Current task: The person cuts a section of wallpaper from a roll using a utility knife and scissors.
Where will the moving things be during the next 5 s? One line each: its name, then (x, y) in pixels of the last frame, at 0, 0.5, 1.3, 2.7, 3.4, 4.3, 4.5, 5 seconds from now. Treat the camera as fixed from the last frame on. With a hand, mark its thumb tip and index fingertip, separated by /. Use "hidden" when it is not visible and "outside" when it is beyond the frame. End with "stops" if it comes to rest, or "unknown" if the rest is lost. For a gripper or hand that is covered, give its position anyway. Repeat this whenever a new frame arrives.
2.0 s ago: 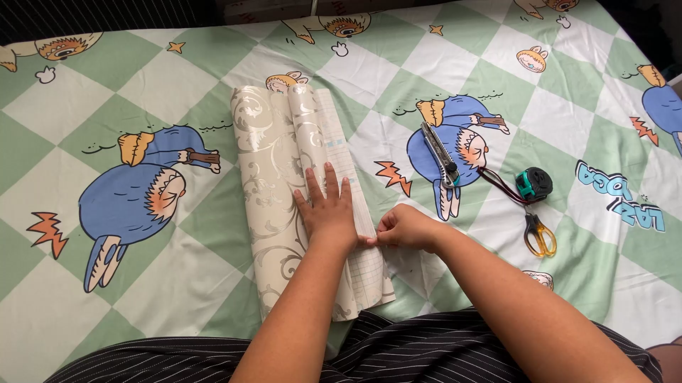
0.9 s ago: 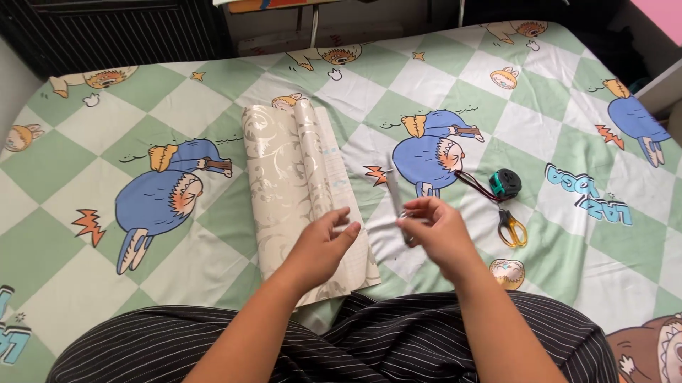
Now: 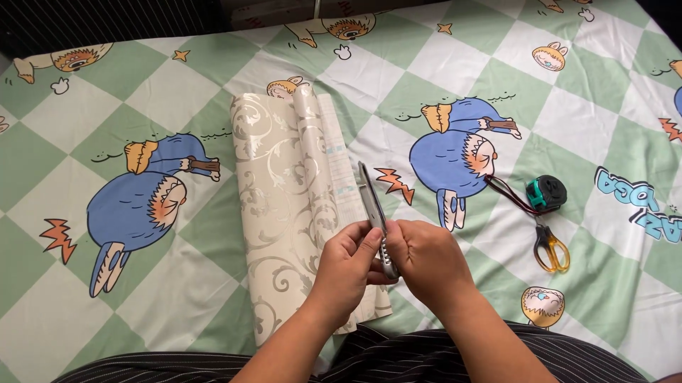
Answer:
silver utility knife: (378, 223) (366, 221) (365, 224) (361, 223) (363, 226) (363, 224) stops
left hand: (376, 231)/(387, 230) (365, 225)/(377, 221) (366, 227)/(354, 199) (361, 227)/(345, 195) (360, 228)/(354, 204) (365, 229)/(350, 200) (362, 229)/(348, 201) (356, 227)/(347, 201)
right hand: (388, 225)/(395, 243) (385, 247)/(382, 232) (382, 233)/(379, 237) (380, 238)/(375, 228) (379, 246)/(374, 231) (377, 239)/(375, 237) (375, 243)/(372, 237) (374, 244)/(371, 229)

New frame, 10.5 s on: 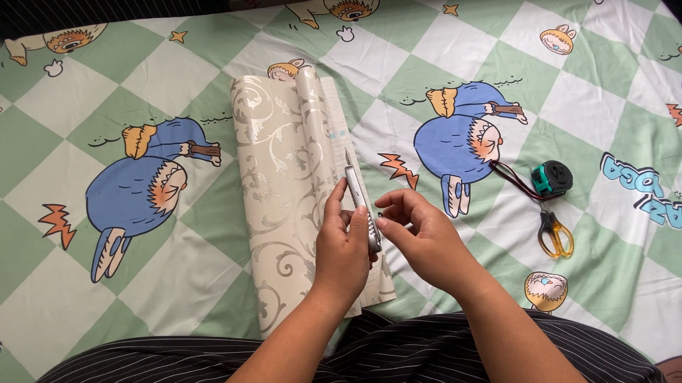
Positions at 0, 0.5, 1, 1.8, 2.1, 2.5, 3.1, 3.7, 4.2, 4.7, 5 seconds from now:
silver utility knife: (362, 205) (364, 207) (367, 207) (367, 208) (409, 224) (408, 226) (393, 221) (401, 226) stops
left hand: (363, 210)/(346, 180) (364, 209)/(347, 180) (365, 211)/(355, 183) (371, 214)/(354, 183) (412, 245)/(398, 199) (405, 242)/(405, 201) (397, 230)/(392, 186) (404, 237)/(403, 191) (399, 234)/(396, 188) (405, 240)/(405, 191) (404, 240)/(404, 191)
right hand: (380, 223)/(380, 210) (379, 220)/(378, 222) (383, 226)/(379, 215) (383, 226)/(380, 216) (419, 194)/(420, 185) (419, 187)/(422, 179) (411, 193)/(406, 196) (426, 185)/(416, 220) (417, 192)/(411, 199) (427, 182)/(415, 214) (426, 184)/(412, 211)

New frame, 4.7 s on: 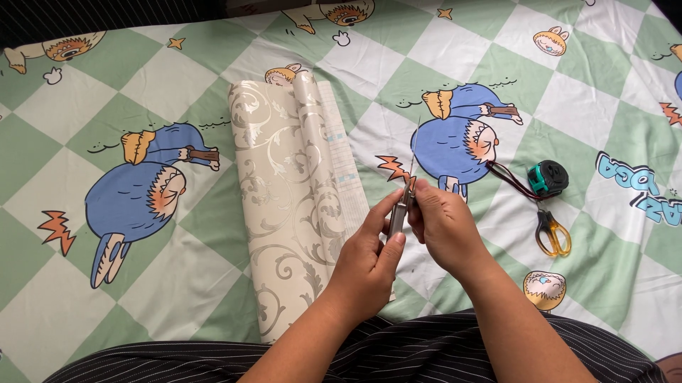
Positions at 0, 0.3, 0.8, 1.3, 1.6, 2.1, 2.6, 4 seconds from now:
silver utility knife: (396, 224) (396, 225) (392, 223) (395, 224) (394, 224) (395, 225) (404, 230) (464, 183)
left hand: (402, 239)/(401, 191) (401, 239)/(400, 191) (398, 237)/(395, 191) (400, 239)/(397, 192) (399, 239)/(398, 193) (400, 239)/(399, 193) (407, 244)/(405, 197) (391, 250)/(365, 231)
right hand: (423, 182)/(411, 214) (421, 184)/(408, 211) (414, 189)/(404, 204) (423, 182)/(408, 218) (420, 183)/(405, 213) (418, 184)/(406, 212) (431, 186)/(414, 220) (451, 188)/(463, 172)

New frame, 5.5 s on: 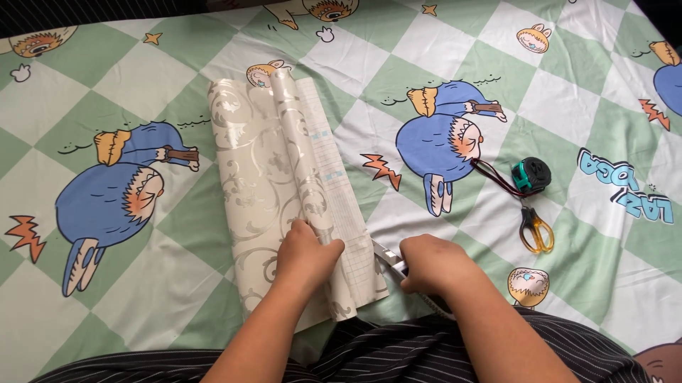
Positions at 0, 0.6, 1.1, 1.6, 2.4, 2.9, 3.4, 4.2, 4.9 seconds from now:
silver utility knife: (402, 272) (391, 268) (392, 271) (385, 266) (386, 266) (392, 268) (395, 267) (396, 262) (394, 257)
left hand: (337, 244)/(307, 233) (341, 246)/(307, 231) (364, 257)/(359, 214) stops
right hand: (411, 289)/(410, 269) (392, 281)/(402, 257) (395, 290)/(407, 263) (383, 287)/(398, 262) (381, 279)/(398, 260) (389, 279)/(405, 265) (395, 277)/(410, 262) (392, 272)/(408, 257) (392, 268)/(408, 254)

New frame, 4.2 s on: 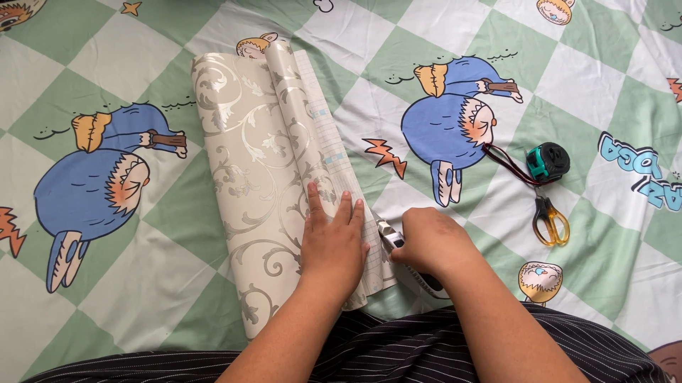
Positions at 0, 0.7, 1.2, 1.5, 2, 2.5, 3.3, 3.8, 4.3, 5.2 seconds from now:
silver utility knife: (400, 249) (397, 243) (398, 237) (405, 240) (405, 237) (399, 233) (400, 226) (401, 223) (399, 223) (397, 229)
right hand: (395, 259)/(413, 243) (395, 255)/(413, 241) (393, 251)/(410, 236) (402, 255)/(418, 244) (401, 250)/(418, 240) (393, 243)/(411, 230) (394, 243)/(413, 231) (396, 237)/(414, 223) (394, 233)/(413, 220) (390, 242)/(411, 231)

